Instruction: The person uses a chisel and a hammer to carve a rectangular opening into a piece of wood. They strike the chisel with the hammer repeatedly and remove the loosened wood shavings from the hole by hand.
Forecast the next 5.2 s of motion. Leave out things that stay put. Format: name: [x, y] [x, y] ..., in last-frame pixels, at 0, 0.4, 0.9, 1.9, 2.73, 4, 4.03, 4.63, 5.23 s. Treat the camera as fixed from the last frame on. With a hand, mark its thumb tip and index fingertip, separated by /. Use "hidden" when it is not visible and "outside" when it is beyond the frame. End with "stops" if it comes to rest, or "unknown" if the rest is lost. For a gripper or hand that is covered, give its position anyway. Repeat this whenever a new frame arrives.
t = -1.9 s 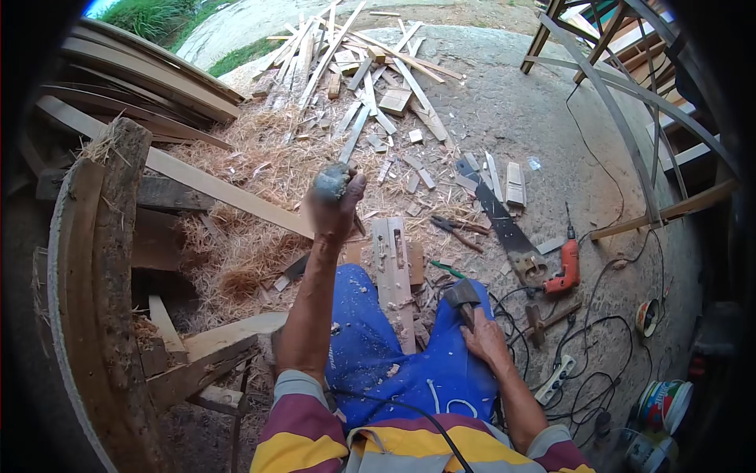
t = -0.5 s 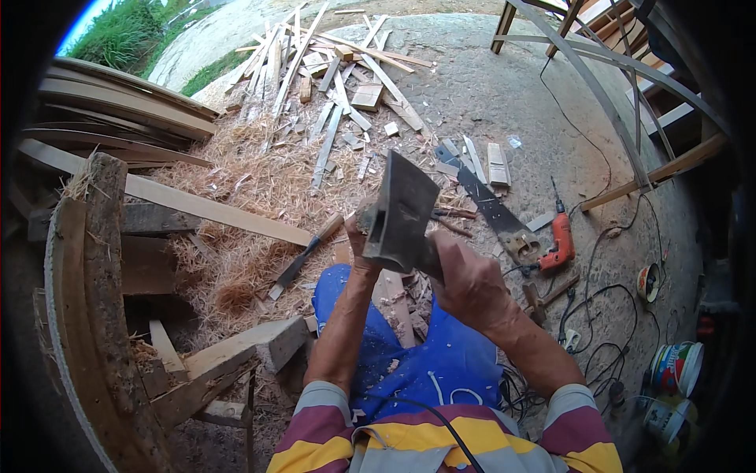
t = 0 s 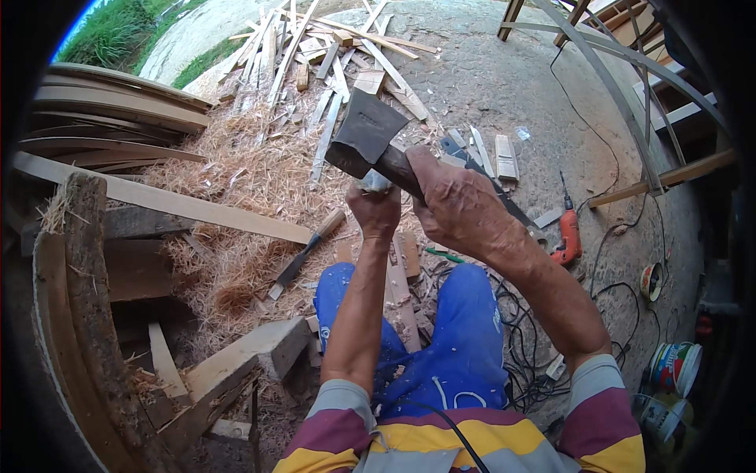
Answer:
chisel with mushroomed handle: [376, 184] [368, 191] [377, 207] [374, 215] [368, 171] [368, 207] [371, 215] [344, 227] [375, 252]
wooden-handled hatchet hammer: [396, 163] [368, 129] [389, 152] [385, 137] [469, 189] [454, 294] [454, 295] [466, 304] [435, 292]
left hand: [393, 168]/[388, 162] [370, 132]/[368, 136] [383, 147]/[379, 144] [374, 156]/[373, 159] [384, 167]/[383, 174] [405, 196]/[392, 205] [406, 202]/[393, 212] [376, 209]/[373, 221] [420, 256]/[417, 246]
right hand: [425, 200]/[423, 176] [395, 153]/[395, 126] [425, 174]/[417, 158] [418, 157]/[409, 145] [452, 219]/[461, 194] [441, 312]/[450, 289] [441, 313]/[450, 290] [450, 322]/[456, 299] [459, 320]/[459, 277]

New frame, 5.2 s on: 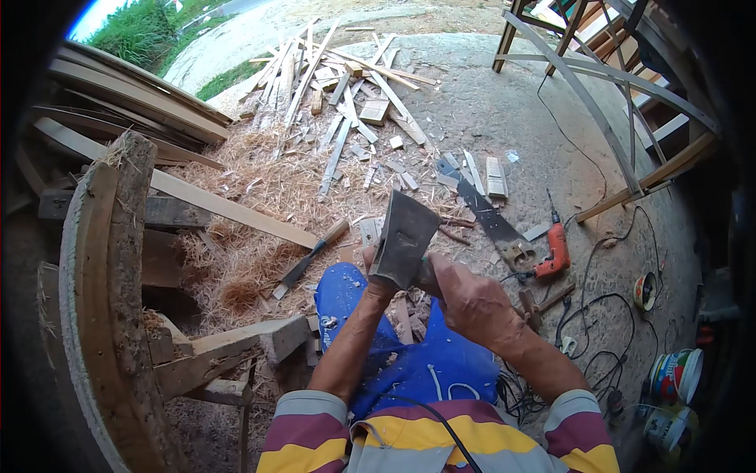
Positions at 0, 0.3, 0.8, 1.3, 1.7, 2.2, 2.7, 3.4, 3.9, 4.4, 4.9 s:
chisel with mushroomed handle: [375, 246] [387, 257] [390, 230] [374, 211] [363, 188] [375, 187] [360, 174] [381, 218] [379, 185] [379, 190] [378, 212]
wooden-handled hatchet hammer: [423, 270] [547, 225] [459, 271] [468, 305] [457, 308] [457, 305] [438, 212] [394, 113] [400, 137] [398, 163] [382, 120]
left hand: [415, 253]/[412, 243] [411, 249]/[402, 252] [409, 219]/[402, 222] [416, 178]/[397, 184] [389, 177]/[380, 187] [395, 177]/[390, 187] [384, 167]/[382, 172] [384, 169]/[387, 171] [393, 180]/[388, 184] [398, 188]/[390, 194] [390, 175]/[386, 181]
right hand: [445, 298]/[442, 254] [497, 261]/[532, 199] [452, 290]/[459, 258] [454, 320]/[462, 297] [444, 323]/[450, 303] [444, 320]/[451, 300] [432, 231]/[435, 200] [397, 129]/[396, 113] [414, 154]/[409, 140] [418, 175]/[411, 167] [406, 124]/[407, 117]

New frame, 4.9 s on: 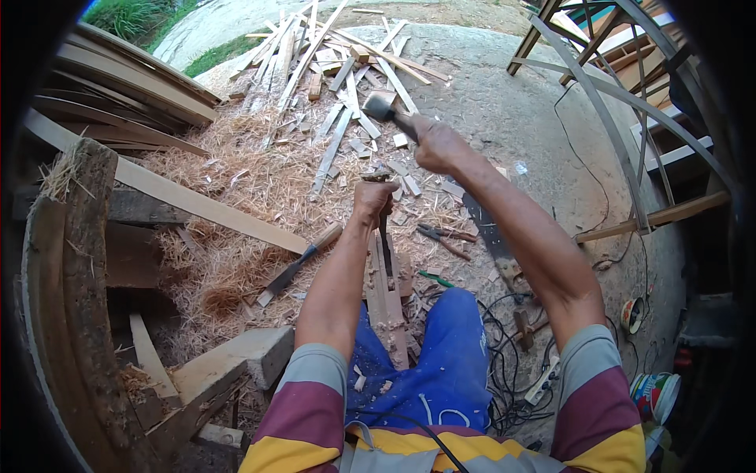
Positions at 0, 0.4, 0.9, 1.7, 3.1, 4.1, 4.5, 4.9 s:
chisel with mushroomed handle: [383, 222] [384, 248] [384, 287] [375, 274] [391, 281] [403, 240] [359, 283] [393, 253]
wooden-handled hatchet hammer: [403, 123] [446, 71] [454, 242] [475, 328] [501, 351] [472, 335] [474, 351] [467, 344]
left hand: [399, 183]/[395, 189] [407, 196]/[401, 205] [419, 277]/[405, 281] [413, 271]/[393, 268] [417, 281]/[407, 283] [428, 249]/[414, 263] [417, 276]/[396, 271] [432, 252]/[414, 251]
right hand: [430, 131]/[432, 123] [444, 104]/[447, 85] [440, 265]/[449, 235] [462, 340]/[462, 319] [465, 370]/[494, 341] [459, 354]/[475, 320] [464, 368]/[475, 339] [455, 363]/[466, 334]

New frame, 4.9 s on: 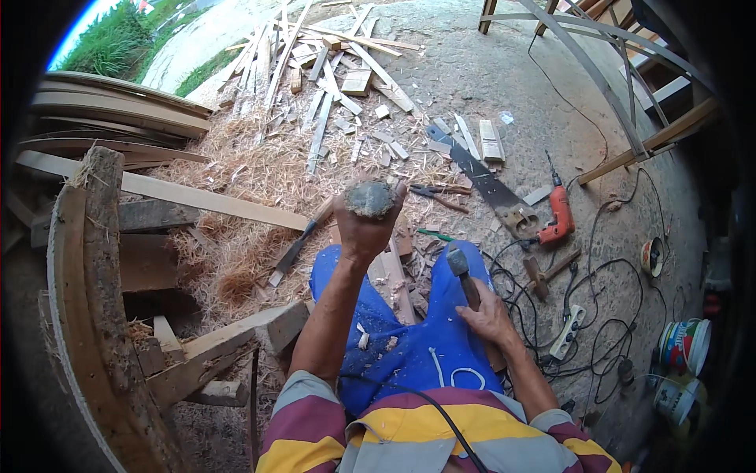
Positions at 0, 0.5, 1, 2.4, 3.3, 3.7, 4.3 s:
chisel with mushroomed handle: [370, 202] [355, 205] [378, 201] [379, 225] [387, 230] stops
wooden-handled hatchet hammer: [470, 292] [479, 291] [476, 290] [433, 249] [456, 252] stops
small black device with cable: hidden hidden hidden hidden [381, 408] [361, 416] [303, 437]
left hand: [404, 192]/[386, 194] [386, 191]/[377, 202] [410, 196]/[399, 203] [404, 233]/[400, 215] [390, 404]/[369, 408] [378, 404]/[369, 401] [318, 447]/[318, 417]
right hand: [459, 312]/[469, 282] [464, 308]/[472, 278] [462, 306]/[469, 276] [442, 265]/[444, 231] [461, 259]/[469, 243] [460, 263]/[470, 246] [459, 263]/[471, 250]

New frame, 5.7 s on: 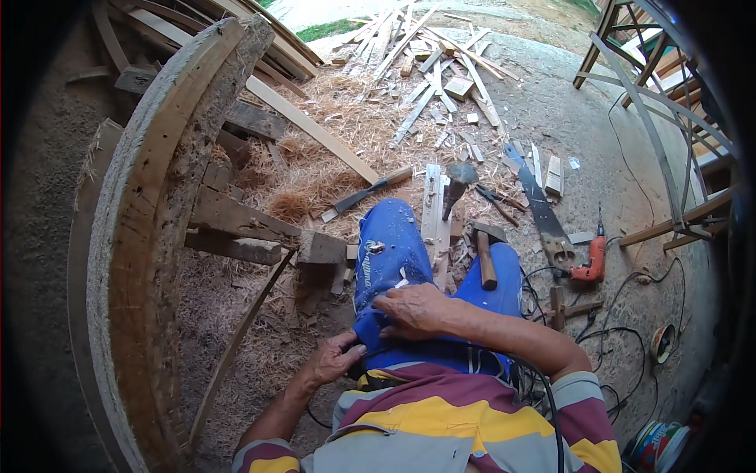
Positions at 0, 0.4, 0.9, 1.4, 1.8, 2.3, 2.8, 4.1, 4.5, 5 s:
chisel with mushroomed handle: [456, 184] [456, 184] [456, 184] [456, 184] [453, 185] [457, 170] [450, 122] [464, 160] [459, 161] [453, 163]
wooden-handled hatchet hammer: [486, 254] [486, 254] [486, 254] [486, 254] [480, 255] [479, 261] [509, 241] [507, 246] [503, 173] [650, 146]
left hand: [364, 350]/[371, 338] [365, 363]/[373, 348] [360, 348]/[355, 342] [363, 323]/[363, 308] [462, 209]/[447, 183] [479, 164]/[466, 165] [479, 123]/[467, 125] [479, 158]/[468, 163] [473, 164]/[474, 158] [467, 169]/[462, 168]
right hand: [389, 325]/[388, 313] [382, 348]/[380, 340] [381, 349]/[379, 339] [427, 295]/[428, 290] [469, 259]/[479, 243] [470, 261]/[482, 251] [498, 241]/[503, 240] [488, 254]/[498, 243] [505, 196]/[512, 163] [554, 123]/[582, 97]

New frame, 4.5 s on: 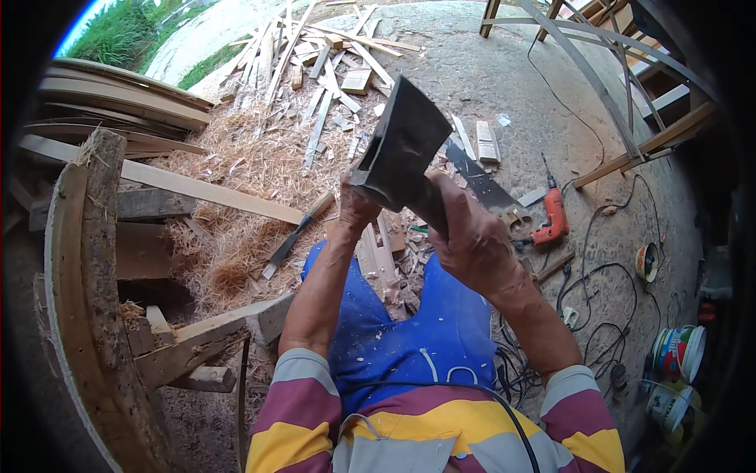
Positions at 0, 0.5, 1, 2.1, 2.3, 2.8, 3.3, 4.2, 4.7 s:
chisel with mushroomed handle: [375, 181] [371, 182] [369, 189] [351, 152] [353, 145] [358, 175] [361, 152] [372, 193] [381, 224]
wooden-handled hatchet hammer: [425, 201] [629, 158] [443, 247] [467, 268] [468, 267] [469, 272] [451, 267] [382, 48] [400, 113]
left hand: [392, 180]/[391, 172] [388, 182]/[382, 183] [395, 178]/[380, 194] [376, 141]/[368, 150] [379, 137]/[372, 148] [375, 159]/[366, 167] [375, 142]/[367, 143] [383, 146]/[379, 154] [394, 188]/[387, 196]
right hand: [436, 224]/[434, 183] [477, 151]/[515, 97] [437, 266]/[443, 237] [447, 285]/[455, 260] [447, 284]/[455, 258] [446, 288]/[456, 261] [431, 277]/[438, 243] [381, 66]/[384, 53] [406, 130]/[401, 113]

